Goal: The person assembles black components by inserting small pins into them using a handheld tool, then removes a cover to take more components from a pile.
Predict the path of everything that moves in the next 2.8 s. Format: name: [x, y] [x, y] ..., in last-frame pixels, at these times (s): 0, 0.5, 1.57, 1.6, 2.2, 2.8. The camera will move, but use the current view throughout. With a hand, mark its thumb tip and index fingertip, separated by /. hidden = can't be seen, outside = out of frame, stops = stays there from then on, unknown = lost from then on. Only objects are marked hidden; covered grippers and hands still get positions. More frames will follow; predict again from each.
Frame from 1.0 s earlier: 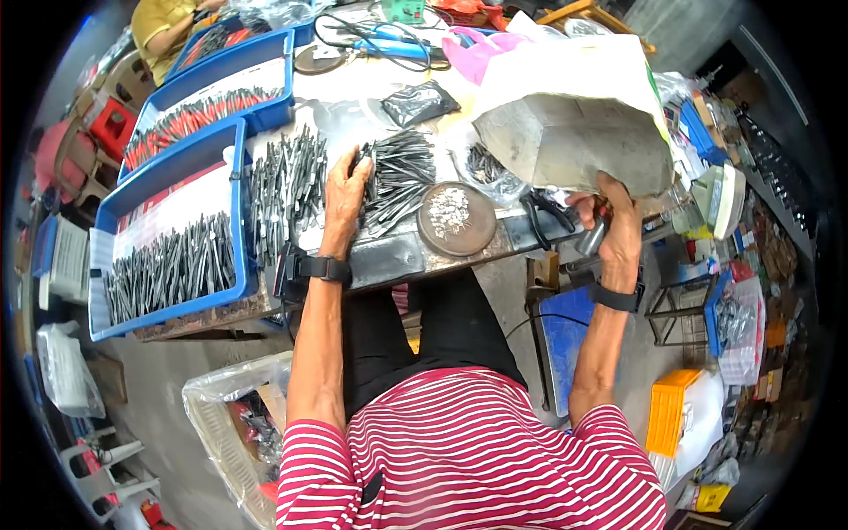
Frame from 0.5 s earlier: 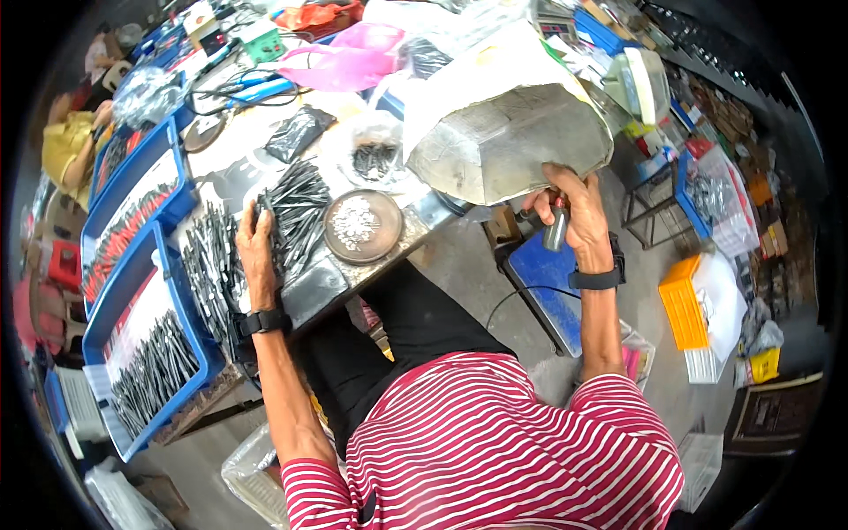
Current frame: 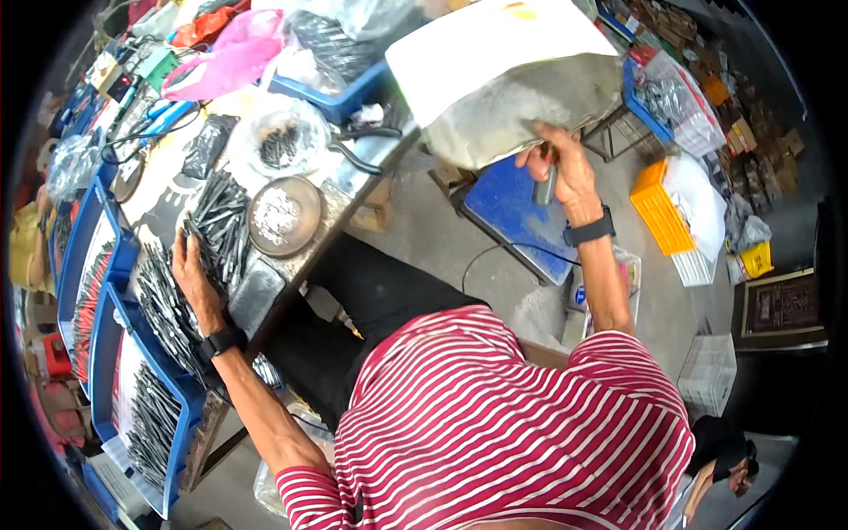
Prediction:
white cardboard box cover: [509, 79] [517, 164] [449, 171] stops
metal-handled pin tool: [545, 184] [535, 222] [451, 263] [450, 263] [450, 266] [418, 264]
left hand: [189, 237]/[181, 225] [187, 239]/[178, 227] [188, 244]/[178, 235] [187, 243]/[179, 235] [203, 241]/[191, 229] [207, 238]/[187, 228]
right hand: [539, 125]/[526, 134] [534, 194]/[540, 203] [440, 240]/[435, 245] [437, 241]/[433, 247] [427, 254]/[421, 254] [412, 274]/[413, 271]

